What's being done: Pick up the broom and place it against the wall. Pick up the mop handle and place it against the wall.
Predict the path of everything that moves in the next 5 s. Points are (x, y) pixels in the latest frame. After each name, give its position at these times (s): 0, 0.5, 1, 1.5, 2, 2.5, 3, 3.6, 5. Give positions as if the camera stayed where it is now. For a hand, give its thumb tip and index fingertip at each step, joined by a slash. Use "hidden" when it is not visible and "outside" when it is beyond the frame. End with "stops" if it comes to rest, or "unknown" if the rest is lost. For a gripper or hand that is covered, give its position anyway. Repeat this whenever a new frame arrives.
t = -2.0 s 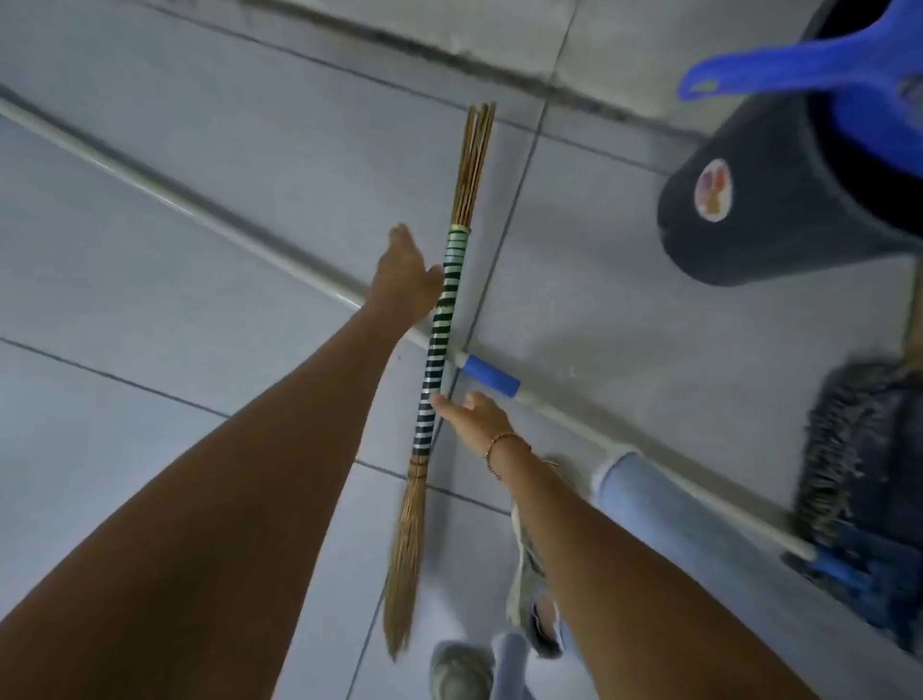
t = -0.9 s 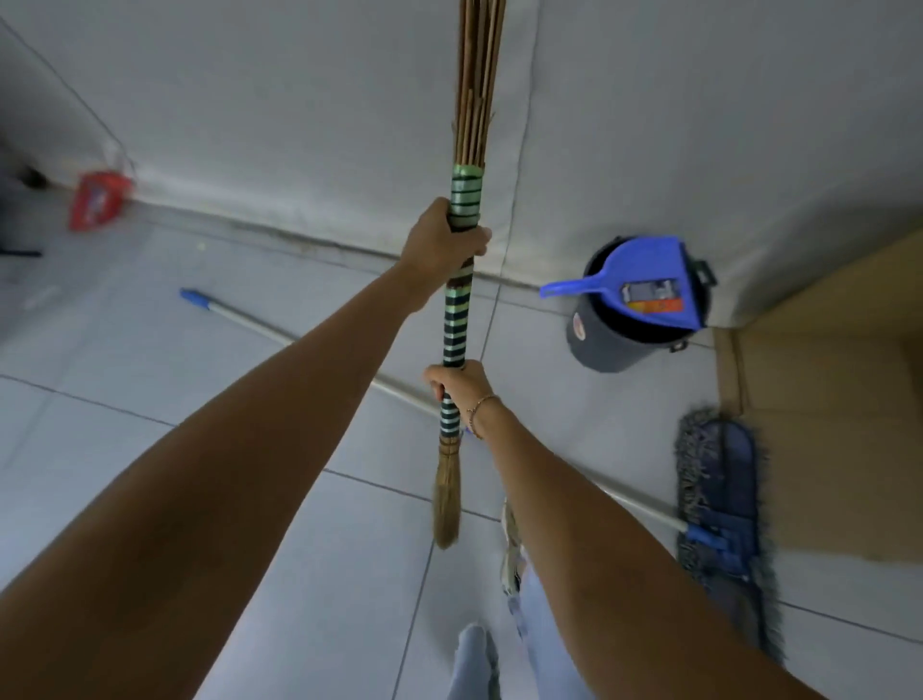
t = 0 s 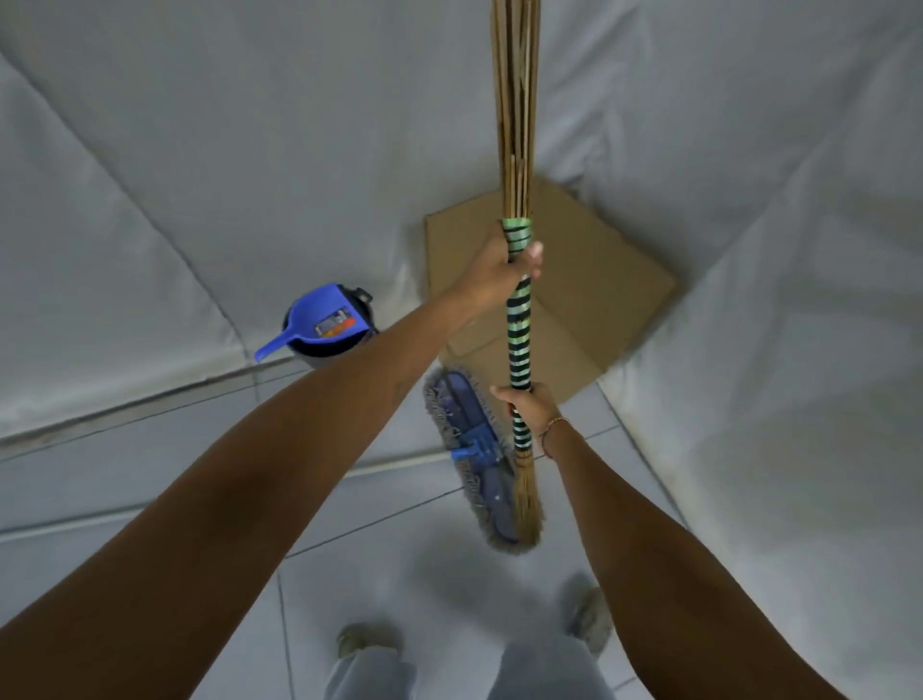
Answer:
straw broom with green striped grip: (519, 332) (748, 290) (722, 224) (635, 158) (577, 156) (536, 189) (535, 205) (528, 213) (528, 213)
left hand: (537, 247)/(529, 242) (786, 197)/(778, 206) (756, 138)/(746, 143) (659, 73)/(646, 75) (598, 91)/(587, 95) (550, 140)/(544, 141) (546, 158)/(538, 158) (501, 197)/(491, 194) (251, 544)/(215, 546)
right hand: (491, 393)/(508, 404) (708, 349)/(723, 357) (694, 283)/(702, 286) (619, 212)/(619, 216) (567, 197)/(569, 203) (529, 217)/(530, 223) (529, 223)/(532, 230) (533, 224)/(529, 230) (286, 480)/(309, 485)

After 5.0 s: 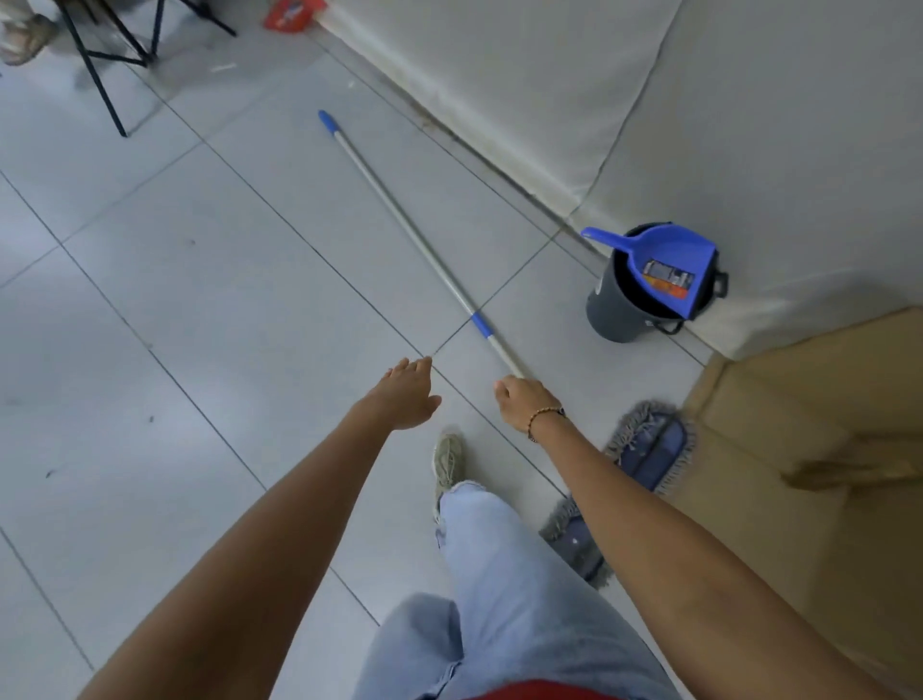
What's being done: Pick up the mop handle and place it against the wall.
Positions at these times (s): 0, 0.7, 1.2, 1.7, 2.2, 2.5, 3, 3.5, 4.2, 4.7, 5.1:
blue dust mop with white handle: (482, 326) (482, 326) (482, 326) (484, 314) (529, 209) (571, 161) (735, 254) outside outside outside outside
left hand: (438, 396)/(421, 359) (387, 203)/(382, 209) (427, 230)/(422, 244) (445, 227)/(440, 236) outside/(526, 19) outside outside outside outside outside outside
right hand: (503, 382)/(507, 401) (475, 253)/(472, 271) (466, 303)/(478, 302) (474, 311)/(483, 318) (521, 224)/(524, 230) (560, 176)/(565, 188) (718, 251)/(724, 259) (898, 411)/(910, 426) outside outside outside

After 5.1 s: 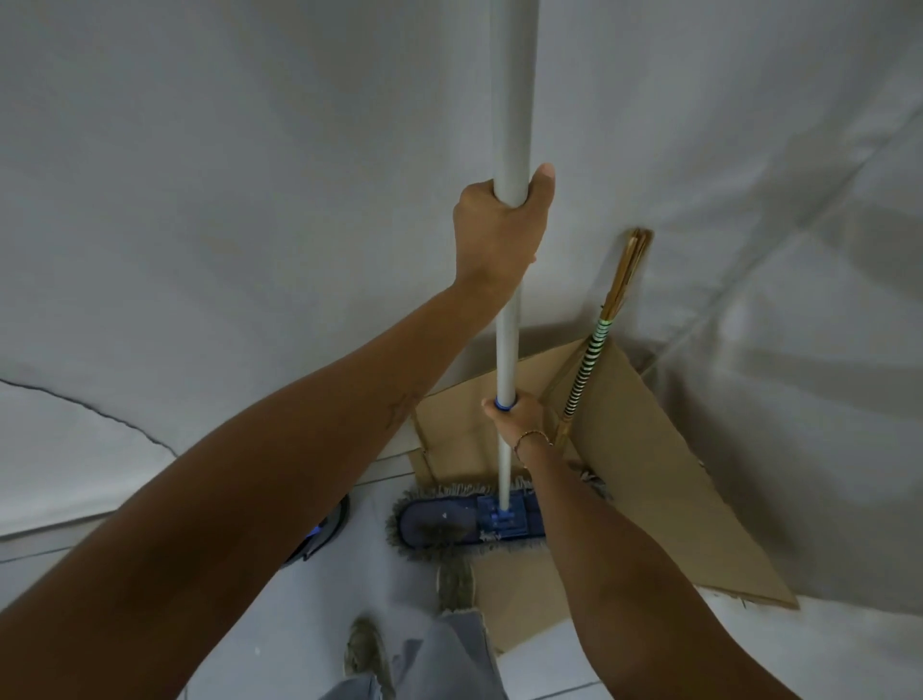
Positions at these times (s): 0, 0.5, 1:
blue dust mop with white handle: (505, 404) (502, 377) (500, 377)
left hand: (544, 169)/(535, 218) (527, 153)/(524, 188) (530, 166)/(521, 193)
right hand: (484, 401)/(493, 405) (480, 381)/(489, 384) (478, 386)/(487, 383)

